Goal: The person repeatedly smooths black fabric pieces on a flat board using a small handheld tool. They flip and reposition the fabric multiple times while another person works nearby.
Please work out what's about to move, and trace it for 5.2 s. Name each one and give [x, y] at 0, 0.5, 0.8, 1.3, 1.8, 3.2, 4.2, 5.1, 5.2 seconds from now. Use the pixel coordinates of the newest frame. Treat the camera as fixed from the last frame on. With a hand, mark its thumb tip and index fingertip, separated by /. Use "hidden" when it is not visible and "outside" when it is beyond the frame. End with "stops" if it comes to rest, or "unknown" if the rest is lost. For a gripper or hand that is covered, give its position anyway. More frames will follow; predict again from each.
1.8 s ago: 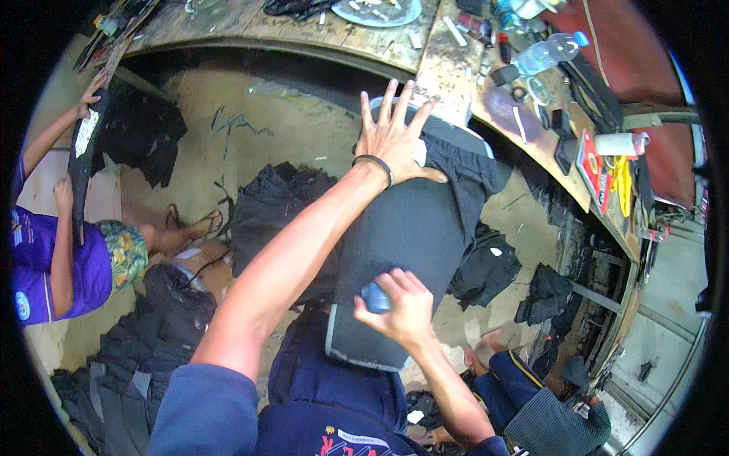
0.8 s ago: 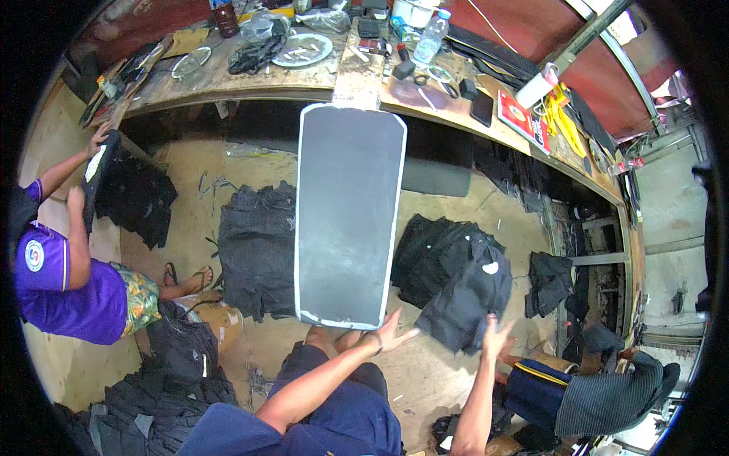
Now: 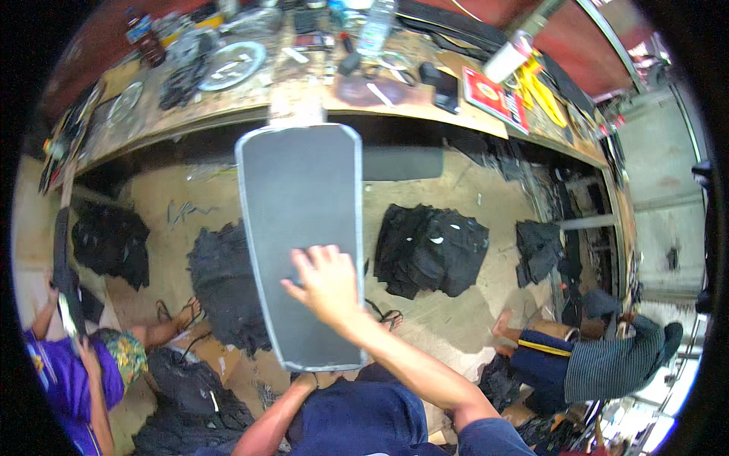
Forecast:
small blue handheld smoothing block: hidden [298, 282] [298, 282] [298, 282] [298, 282] hidden [381, 220] [295, 304] [290, 296]
black shorts with white pocket: [435, 249] [449, 243] [457, 254] [425, 245] stops
black shorts with white pocket: [226, 285] [226, 285] [226, 285] [226, 285] [226, 285] [299, 381] [312, 233] [325, 247] [326, 241]
left hand: [345, 370]/[342, 357] [418, 268]/[398, 255] [456, 243]/[448, 220] [403, 236]/[388, 220] [368, 353]/[359, 347] [318, 404]/[317, 395] [355, 195]/[349, 158] [333, 189]/[321, 169] [333, 187]/[321, 168]
right hand: [284, 287]/[300, 248] [465, 252]/[476, 248] [487, 254]/[494, 252] [435, 238]/[441, 241] [426, 258]/[434, 247] [341, 398]/[331, 380] [356, 230]/[385, 233] [289, 310]/[301, 281] [288, 304]/[299, 277]

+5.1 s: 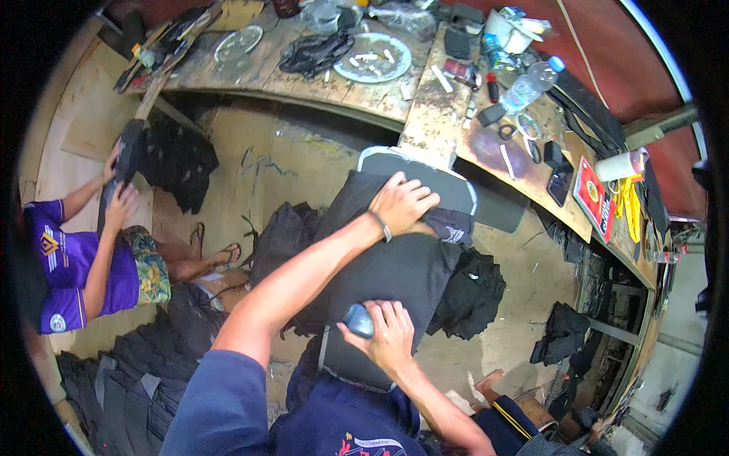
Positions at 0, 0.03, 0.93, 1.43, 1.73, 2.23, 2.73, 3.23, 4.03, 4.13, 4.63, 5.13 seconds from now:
small blue handheld smoothing block: [359, 320] [358, 313] [420, 256] [361, 318] [474, 226] [314, 278] [483, 157] [438, 220] [386, 290] [374, 319] [359, 276] [413, 257]
black shorts with white pocket: [393, 262] [396, 256] [385, 264] [408, 260] [398, 253] [386, 319] [400, 238] [400, 249] [411, 244] [412, 247] [416, 244] [410, 235]
left hand: [432, 227]/[430, 205] [432, 224]/[429, 201] [439, 211]/[426, 189] [451, 216]/[460, 157] [378, 221]/[344, 195] [315, 314]/[304, 293] [423, 208]/[386, 144] [444, 196]/[423, 133] [449, 199]/[457, 145] [448, 199]/[456, 144] [451, 202]/[459, 142] [453, 197]/[455, 132]
right hand: [349, 319]/[371, 300] [350, 314]/[371, 296] [388, 278]/[407, 264] [349, 318]/[362, 298] [462, 225]/[473, 214] [299, 315]/[324, 278] [481, 153]/[495, 157] [425, 232]/[442, 224] [378, 288]/[391, 280] [361, 300]/[374, 289] [347, 272]/[361, 261] [407, 257]/[420, 242]

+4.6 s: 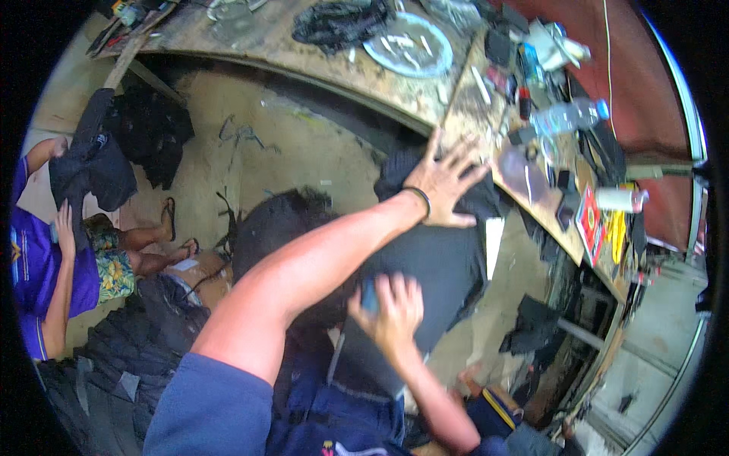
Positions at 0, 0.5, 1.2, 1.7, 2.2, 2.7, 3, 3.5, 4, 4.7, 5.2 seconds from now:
small blue handheld smoothing block: [369, 296] [429, 281] [392, 391] [390, 344] [386, 277] [356, 343] [365, 340] [384, 336] [427, 355] [301, 385] [414, 305]
black shorts with white pocket: [421, 256] [417, 248] [355, 350] [385, 295] [383, 253] [381, 274] [389, 275] [390, 280] [390, 284] [366, 353] [391, 307]
left hand: [470, 223]/[490, 164] [473, 220]/[487, 152] [290, 345]/[286, 352] [419, 307]/[443, 243] [447, 277]/[490, 225] [452, 273]/[487, 223] [451, 267]/[487, 220] unknown
right hand: [360, 296]/[378, 287] [421, 279]/[436, 264] [381, 389]/[401, 387] [458, 311]/[452, 329] [371, 286]/[392, 287] [349, 333]/[368, 327] [358, 337]/[376, 334] [379, 327]/[397, 323] [406, 349]/[422, 328] [292, 389]/[302, 343] [400, 300]/[433, 260]

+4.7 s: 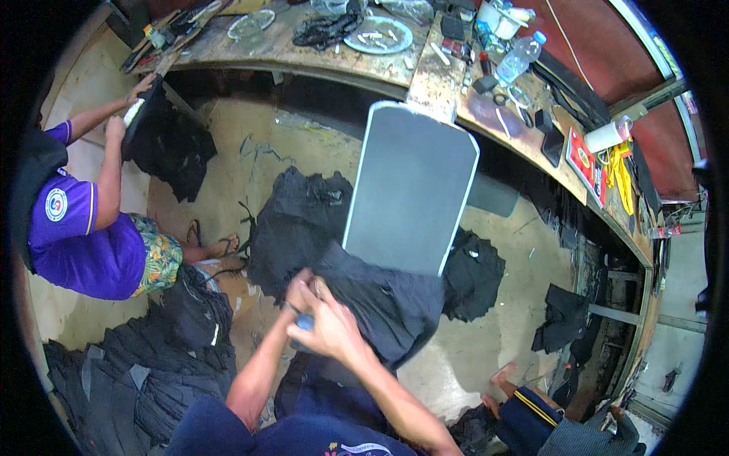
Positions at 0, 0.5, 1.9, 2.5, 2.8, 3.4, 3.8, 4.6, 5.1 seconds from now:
small blue handheld smoothing block: [303, 328] [415, 240] [457, 180] [370, 269] [386, 245] [391, 211] [466, 229] [474, 370] [412, 379]
black shorts with white pocket: [376, 308] [395, 252] [401, 208] [409, 213] [406, 210] [408, 203] [408, 207] [479, 323] [478, 256]
left hand: [317, 282]/[318, 273] [376, 191]/[367, 187] [419, 175]/[410, 137] [431, 172]/[419, 102] [431, 171]/[416, 100] [430, 171]/[418, 109] [383, 186]/[373, 169] [426, 368]/[422, 342] [314, 217]/[306, 179]
right hand: [293, 331]/[306, 283] [400, 233]/[428, 197] [449, 168]/[475, 164] [360, 260]/[375, 244] [382, 240]/[397, 228] [384, 224]/[402, 216] [462, 204]/[456, 214] [490, 356]/[505, 357] [410, 362]/[430, 357]

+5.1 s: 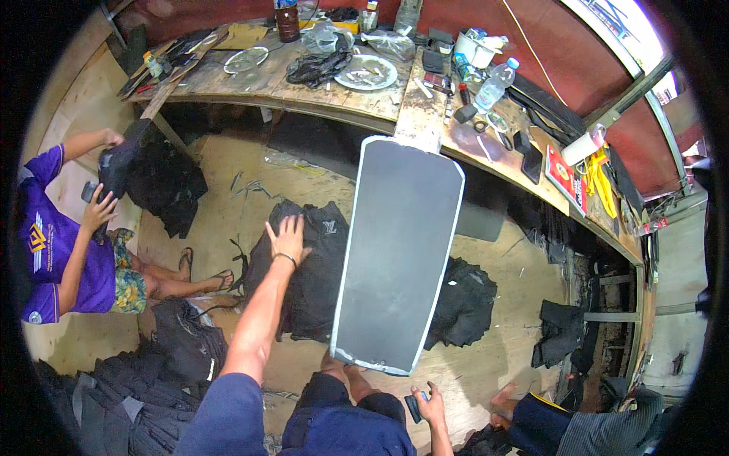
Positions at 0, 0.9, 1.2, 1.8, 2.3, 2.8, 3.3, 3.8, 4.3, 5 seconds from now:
small blue handheld smoothing block: [416, 406] [405, 402] [376, 418] [457, 330] [453, 298] [463, 282] [378, 247] [375, 318] [448, 226] [433, 291]
black shorts with white pocket: [303, 271] [301, 271] [293, 331] [378, 325] [383, 259] [386, 267] [382, 271] [392, 277] [391, 267] [390, 300]
left hand: [308, 251]/[299, 214] [290, 240]/[292, 228] [331, 381]/[334, 374] [373, 249]/[351, 244] [432, 267]/[439, 228] [412, 241]/[405, 226] [418, 232]/[417, 204] [419, 235]/[412, 214] [405, 227]/[378, 188] [401, 297]/[343, 249]
right hand: [412, 389]/[432, 383] [401, 388]/[405, 376] [367, 415]/[365, 385] [441, 309]/[444, 310] [434, 287]/[449, 301] [440, 264]/[467, 262] [365, 261]/[384, 242] [367, 311]/[383, 294] [436, 225]/[459, 203] [406, 297]/[448, 273]

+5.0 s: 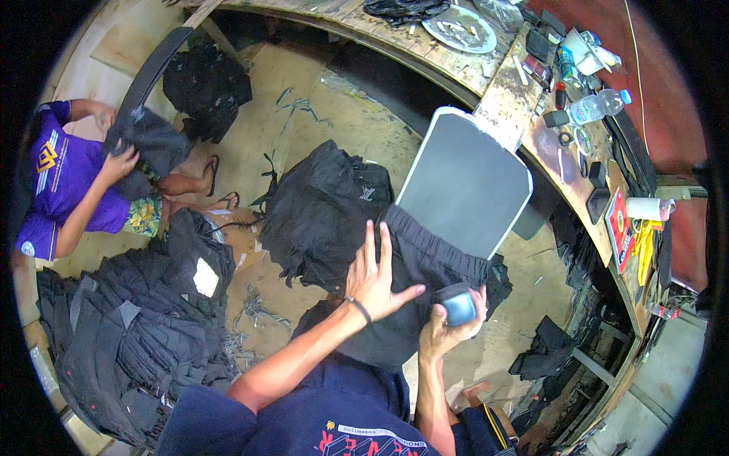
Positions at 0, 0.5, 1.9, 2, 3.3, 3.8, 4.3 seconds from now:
small blue handheld smoothing block: [456, 306] [517, 266] [425, 249] [433, 232] [502, 293] [374, 284] [375, 316]
black shorts with white pocket: [410, 285] [434, 240] [437, 237] [431, 242] [401, 254] [394, 248] hidden
left hand: [421, 288]/[379, 220] [480, 227]/[496, 158] [490, 232]/[521, 180] [489, 233]/[521, 179] [444, 271]/[483, 218] [454, 276]/[491, 234] unknown
right hand: [428, 303]/[477, 290] [495, 263]/[515, 259] [394, 257]/[412, 252] [404, 250]/[421, 245] [478, 280]/[482, 285] [363, 276]/[388, 270] [359, 306]/[379, 300]

